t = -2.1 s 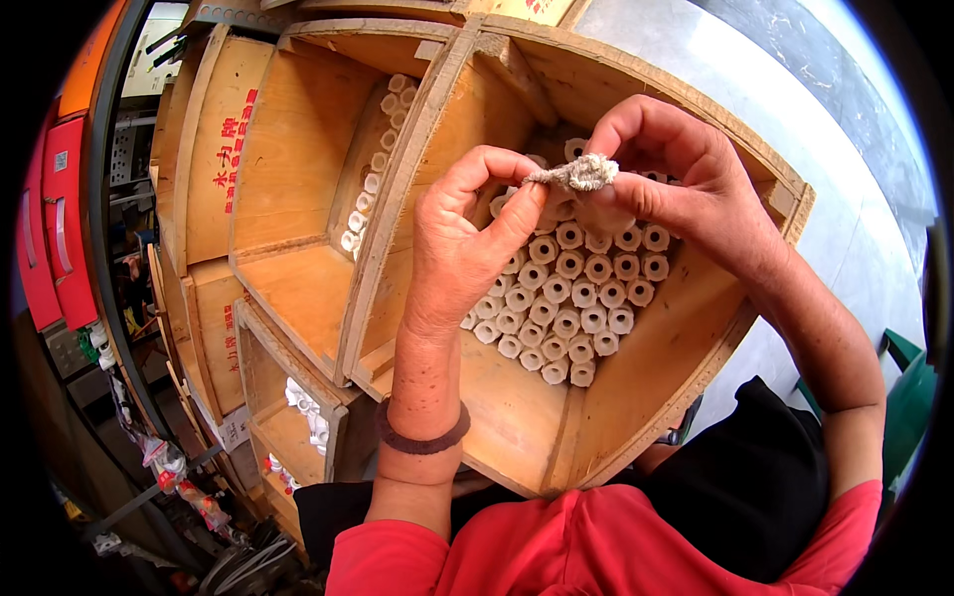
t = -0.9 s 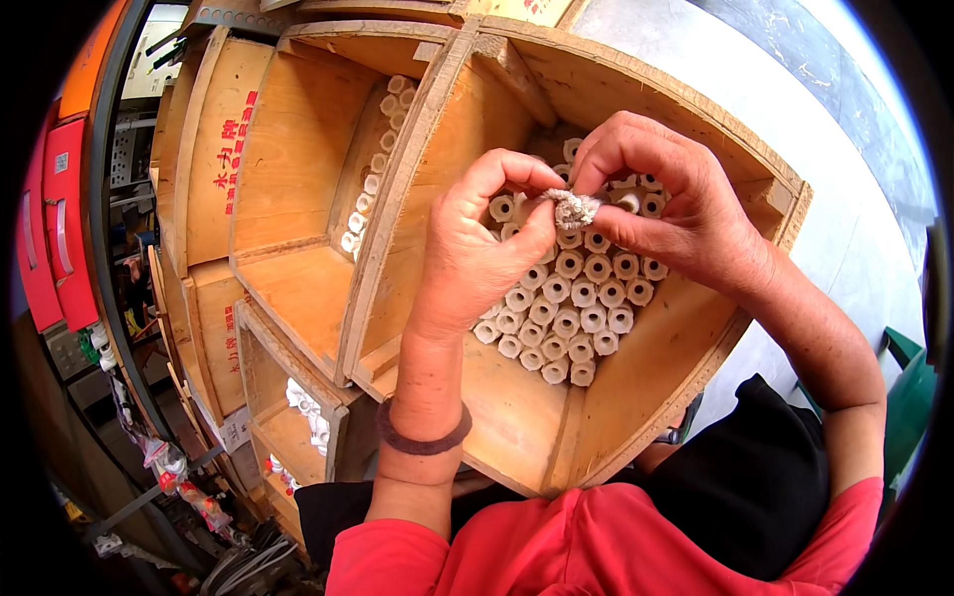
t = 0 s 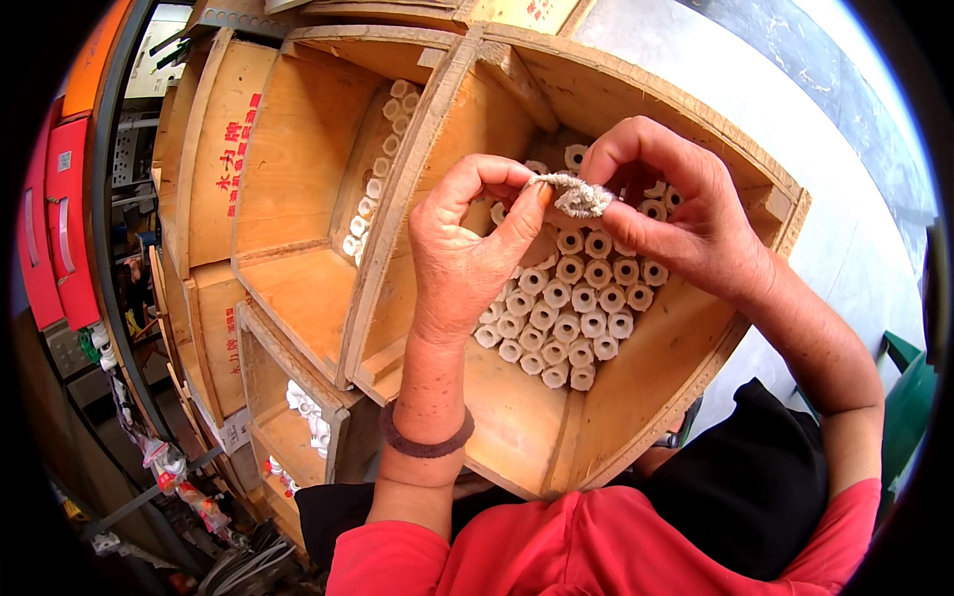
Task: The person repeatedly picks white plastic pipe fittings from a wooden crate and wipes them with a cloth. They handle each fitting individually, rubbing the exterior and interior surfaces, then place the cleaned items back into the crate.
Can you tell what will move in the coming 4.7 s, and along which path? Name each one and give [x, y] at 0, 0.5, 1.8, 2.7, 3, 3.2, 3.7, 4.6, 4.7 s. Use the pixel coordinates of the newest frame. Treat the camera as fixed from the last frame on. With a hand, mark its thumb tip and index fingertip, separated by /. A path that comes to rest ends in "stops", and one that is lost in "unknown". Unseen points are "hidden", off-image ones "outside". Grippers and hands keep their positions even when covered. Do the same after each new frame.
frayed off-white cloth: [584, 200] [576, 223] [587, 195] [575, 220] [575, 215] [577, 209] [591, 194] [578, 218] [578, 218]
left hand: [538, 188]/[530, 181] [555, 204]/[552, 192] [545, 189]/[537, 173] [549, 214]/[554, 198] [548, 218]/[564, 189] [553, 222]/[552, 162] [531, 198]/[530, 174] [544, 196]/[547, 191] [547, 197]/[549, 192]
right hand: [601, 211]/[602, 188] [598, 224]/[592, 199] [604, 204]/[594, 177] [589, 225]/[577, 183] [586, 222]/[576, 193] [590, 217]/[587, 195] [606, 205]/[599, 179] [602, 226]/[587, 197] [604, 227]/[589, 198]

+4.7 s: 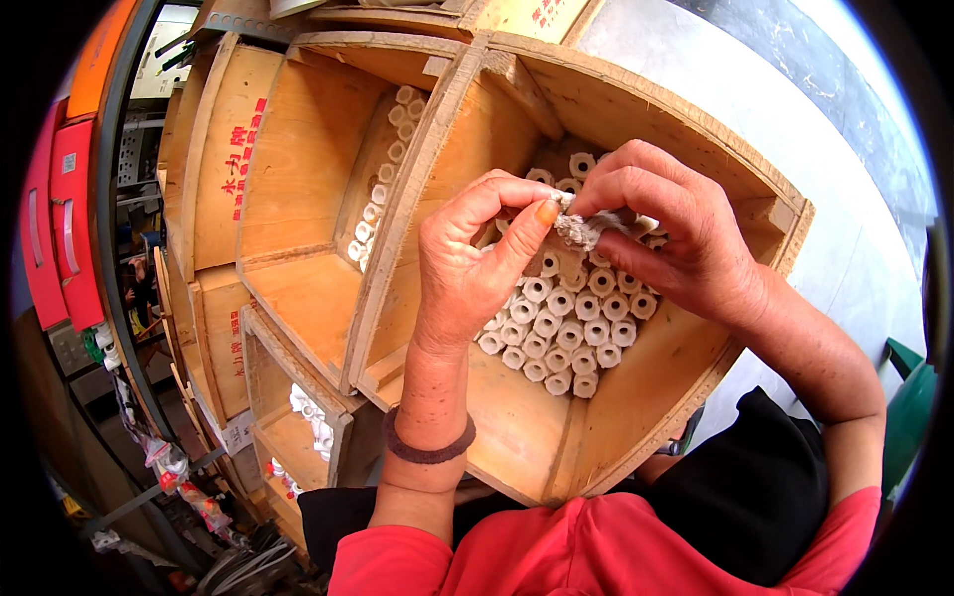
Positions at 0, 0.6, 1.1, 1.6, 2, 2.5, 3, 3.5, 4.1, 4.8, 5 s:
frayed off-white cloth: [581, 229] [581, 210] [594, 204] [586, 238] [578, 238] [577, 218] [590, 212] [583, 236] [576, 236] [579, 222] [580, 231]
left hand: [550, 208]/[553, 203] [569, 227]/[563, 192] [542, 210]/[533, 187] [544, 201]/[535, 198] [551, 215]/[552, 204] [560, 221]/[561, 197] [539, 202]/[531, 193] [546, 205]/[545, 198] [548, 225]/[549, 212] [535, 206]/[525, 196] [535, 208]/[527, 198]
right hand: [606, 238]/[592, 210] [605, 220]/[598, 187] [612, 214]/[612, 184] [609, 245]/[591, 216] [608, 247]/[588, 214] [609, 231]/[588, 188] [617, 227]/[605, 188] [613, 239]/[590, 215] [604, 245]/[574, 193] [608, 230]/[597, 199] [607, 240]/[592, 205]

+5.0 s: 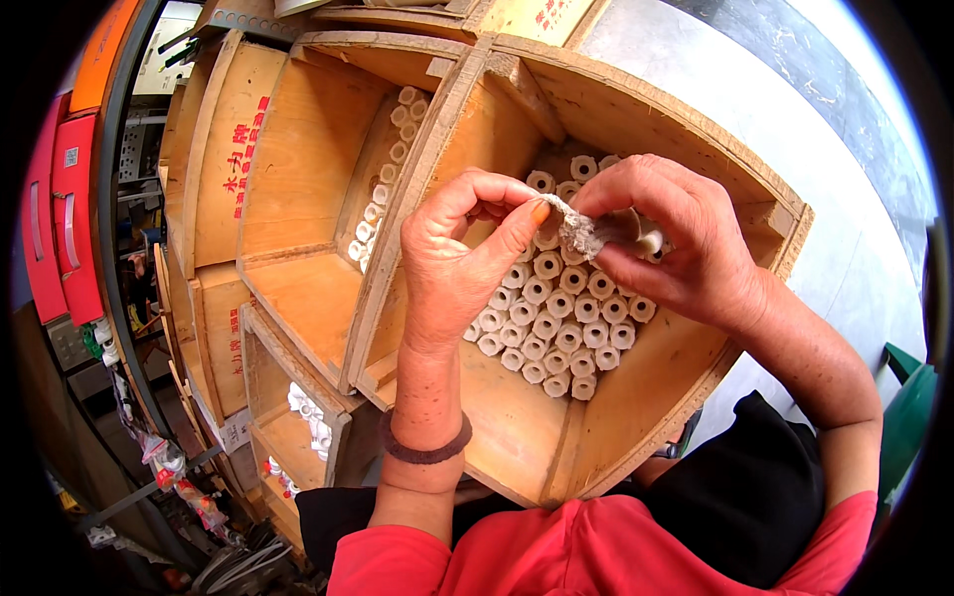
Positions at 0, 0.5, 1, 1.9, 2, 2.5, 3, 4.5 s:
frayed off-white cloth: [583, 234] [582, 241] [579, 233] [595, 208] [594, 215] [604, 245] [602, 232] [568, 207]
left hand: [538, 210]/[531, 200] [545, 219]/[548, 207] [551, 229]/[569, 205] [583, 243]/[584, 163] [594, 257]/[574, 176] [624, 309]/[633, 228] [581, 261]/[620, 208] [549, 228]/[575, 189]
right hand: [609, 243]/[594, 207] [616, 254]/[587, 214] [604, 244]/[576, 181] [598, 232]/[598, 195] [603, 244]/[597, 199] [615, 266]/[590, 231] [615, 260]/[585, 209] [618, 237]/[615, 218]

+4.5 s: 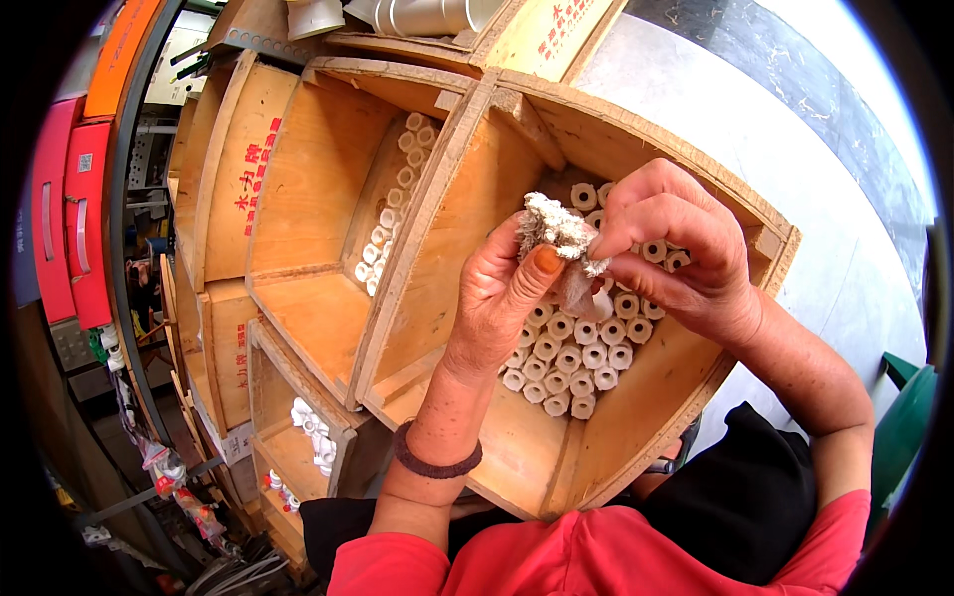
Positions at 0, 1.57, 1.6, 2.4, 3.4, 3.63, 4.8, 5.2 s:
frayed off-white cloth: [565, 238] [559, 238] [560, 238] [563, 242] [570, 262] [575, 275] [583, 270] [587, 273]
left hand: [548, 258]/[572, 221] [548, 255]/[555, 208] [546, 255]/[555, 207] [556, 261]/[567, 223] [556, 265]/[576, 269] [565, 278]/[586, 276] [591, 307]/[560, 258] [583, 306]/[556, 268]
right hand: [611, 265]/[607, 248] [607, 273]/[593, 247] [607, 274]/[595, 247] [605, 265]/[600, 229] [598, 277]/[579, 219] [602, 290]/[562, 223] [600, 279]/[574, 223] [602, 291]/[577, 244]

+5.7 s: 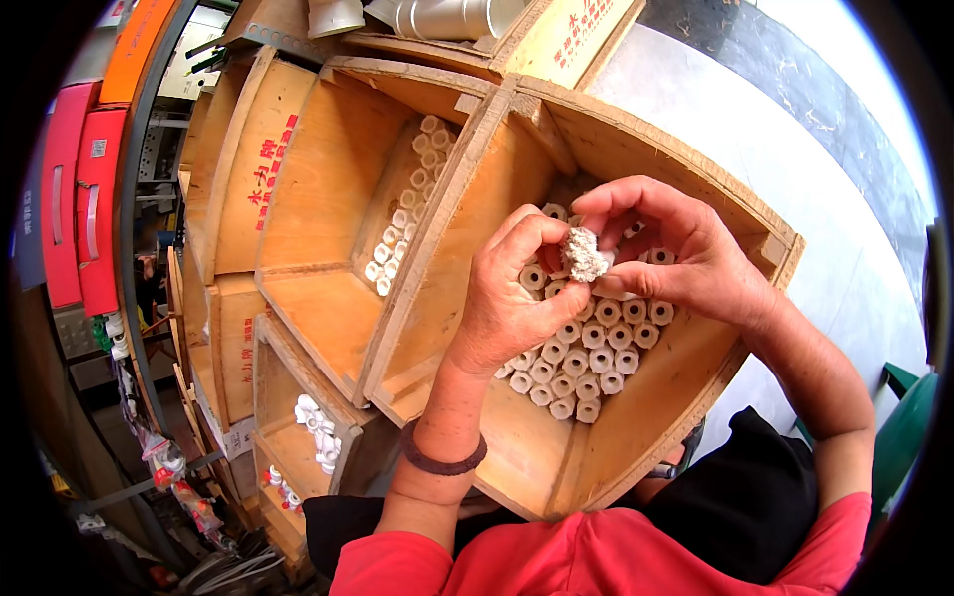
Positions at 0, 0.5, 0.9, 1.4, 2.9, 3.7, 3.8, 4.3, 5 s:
frayed off-white cloth: [586, 256] [594, 255] [597, 246] [600, 250] [605, 261] [628, 191] [634, 184] [646, 164] [676, 120]
left hand: [582, 277]/[570, 249] [600, 282]/[584, 236] [599, 278]/[578, 220] [618, 291]/[587, 223] [601, 296]/[588, 247] [520, 209]/[536, 216] [529, 211]/[539, 221] [478, 147]/[490, 147] [374, 185]/[376, 185]
right hand: [607, 282]/[584, 213] [597, 317]/[572, 205] [603, 282]/[590, 224] [621, 271]/[607, 234] [604, 278]/[595, 252] [628, 200]/[620, 197] [634, 188]/[626, 193] [647, 168]/[637, 172] [678, 134]/[673, 109]

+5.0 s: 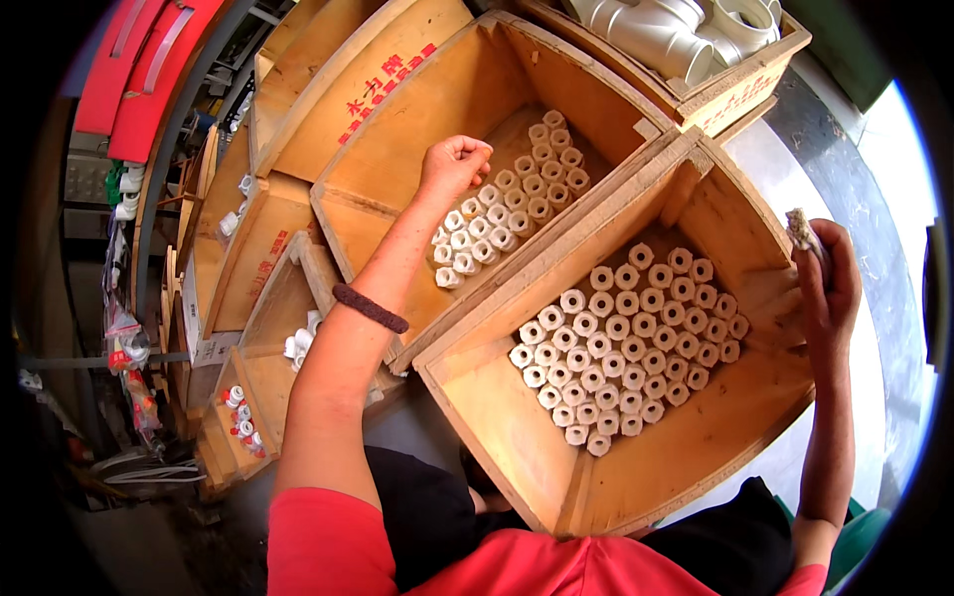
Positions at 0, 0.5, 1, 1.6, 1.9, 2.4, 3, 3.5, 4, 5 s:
frayed off-white cloth: [805, 237] [825, 246] [848, 259] [822, 230] [810, 221] [801, 223] [559, 338] [560, 340] [550, 361] [545, 400]
white plastic pipe fitting: [540, 134] [540, 134] [540, 131] [504, 119] [486, 157] [550, 284] [461, 325] [474, 364] [438, 363] [419, 392]
left hand: [490, 151]/[490, 152] [512, 143]/[518, 126] [537, 146]/[541, 124] [504, 129]/[494, 107] [502, 176]/[494, 134] [570, 310]/[582, 252] [519, 338]/[520, 280] [515, 364]/[527, 321] [498, 358]/[498, 304] [481, 377]/[491, 309]
right hand: [803, 248]/[805, 227] [826, 255]/[824, 234] [845, 271]/[845, 246] [821, 238]/[814, 224] [808, 228]/[802, 218] [794, 225]/[795, 210] [568, 366]/[567, 323] [561, 363]/[571, 321] [565, 380]/[557, 347] [565, 419]/[547, 383]

